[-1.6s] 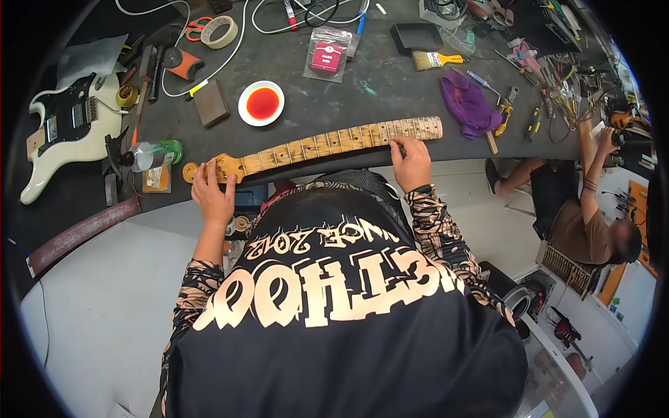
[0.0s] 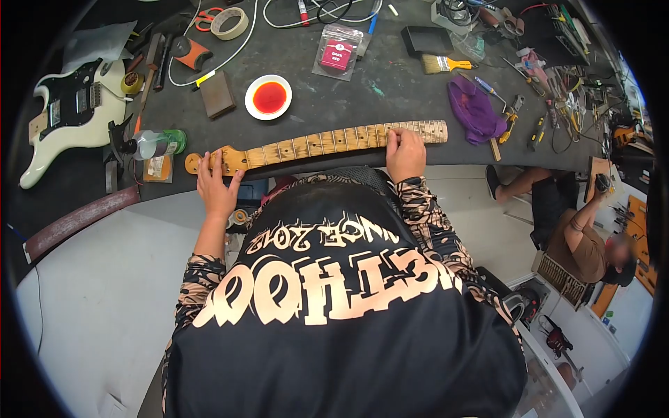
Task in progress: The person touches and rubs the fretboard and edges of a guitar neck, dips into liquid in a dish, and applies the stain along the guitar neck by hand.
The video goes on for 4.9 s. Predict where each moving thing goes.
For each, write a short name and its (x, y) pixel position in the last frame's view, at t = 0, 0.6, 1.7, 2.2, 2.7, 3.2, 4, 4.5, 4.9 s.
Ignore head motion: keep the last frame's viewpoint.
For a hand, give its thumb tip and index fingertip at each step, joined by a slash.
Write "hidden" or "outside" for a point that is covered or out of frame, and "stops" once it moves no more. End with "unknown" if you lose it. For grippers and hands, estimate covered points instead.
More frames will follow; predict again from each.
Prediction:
wooden guitar neck: hidden hidden hidden (317, 146) (328, 161) (325, 164) (325, 159) stops
right hand: (390, 133)/(394, 134) (386, 125)/(389, 126) (388, 126)/(392, 127) (385, 124)/(388, 126) (395, 146)/(399, 143) (379, 132)/(384, 127) (391, 132)/(394, 128) (380, 127)/(385, 124) (388, 121)/(392, 118)

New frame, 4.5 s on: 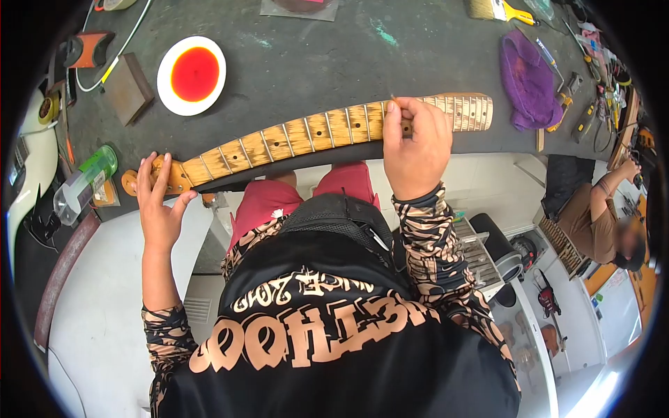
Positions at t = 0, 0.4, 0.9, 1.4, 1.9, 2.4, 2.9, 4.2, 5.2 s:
right hand: (390, 106)/(399, 101) (404, 97)/(412, 93) (408, 109)/(413, 106) (400, 138)/(406, 134) (387, 138)/(395, 134) (355, 145)/(362, 141) (351, 143)/(358, 138) (359, 160)/(362, 148) (333, 152)/(337, 141)

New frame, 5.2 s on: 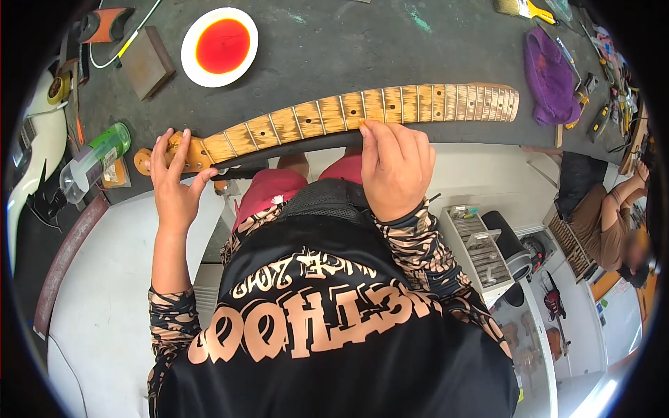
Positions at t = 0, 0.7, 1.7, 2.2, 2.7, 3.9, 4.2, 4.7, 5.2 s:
wooden guitar neck: (317, 117) (316, 118) (332, 111) stops
right hand: (365, 132)/(371, 120) (344, 132)/(348, 123) (447, 114)/(454, 111) (449, 106)/(454, 103) (451, 95)/(457, 93) (448, 114)/(453, 113) (449, 118)/(454, 118) (449, 121)/(457, 120) (449, 116)/(456, 113)

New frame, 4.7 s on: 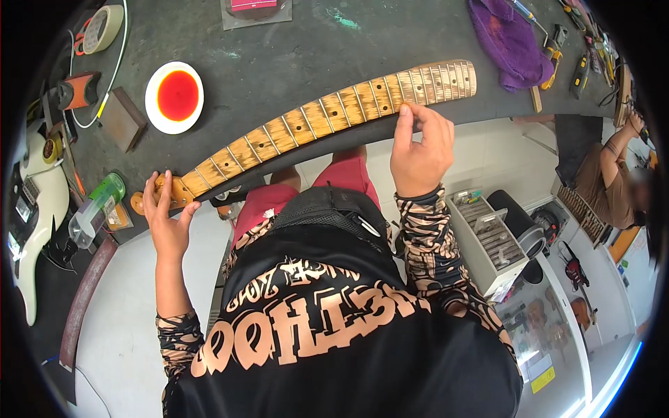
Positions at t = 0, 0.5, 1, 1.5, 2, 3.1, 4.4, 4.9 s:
wooden guitar neck: (296, 127) (296, 126) (298, 125) (292, 124) (291, 121) (253, 143) (201, 172) (200, 171)
right hand: (399, 112)/(407, 109) (396, 108)/(402, 102) (391, 94)/(397, 91) (427, 112)/(431, 110) (397, 100)/(403, 96) (373, 119)/(377, 114) (190, 88)/(197, 79) (188, 89)/(192, 81)

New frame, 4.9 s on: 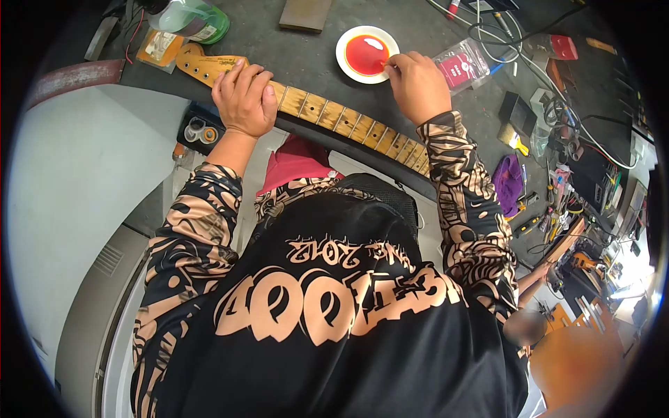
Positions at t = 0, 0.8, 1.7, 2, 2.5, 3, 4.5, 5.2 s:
wooden guitar neck: (318, 110) (321, 111) (351, 127) (348, 126) stops
small stain swab: (385, 65) (380, 66) (432, 174) (430, 174) hidden hidden (440, 153) (442, 154)
right hand: (389, 69)/(391, 66) (385, 65)/(386, 62) (431, 180)/(436, 179) (428, 177)/(434, 176) (432, 174)/(437, 173) (435, 170)/(438, 170) (439, 158)/(443, 158) (430, 179)/(434, 178)

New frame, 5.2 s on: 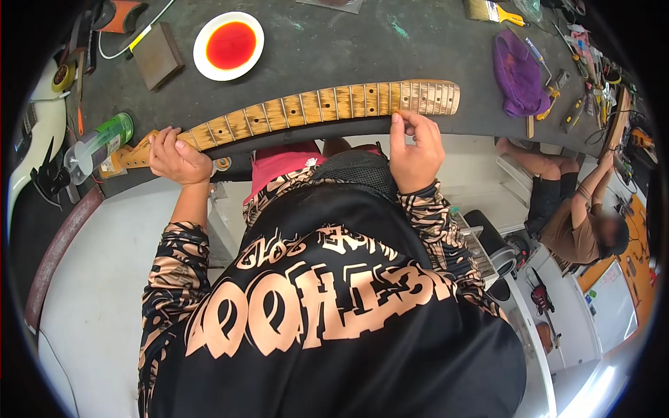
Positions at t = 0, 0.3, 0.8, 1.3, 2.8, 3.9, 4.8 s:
right hand: (396, 117)/(402, 113) (395, 112)/(400, 109) (396, 88)/(402, 85) (406, 90)/(411, 89) (402, 100)/(409, 100) (403, 110)/(410, 111) (401, 112)/(408, 113)

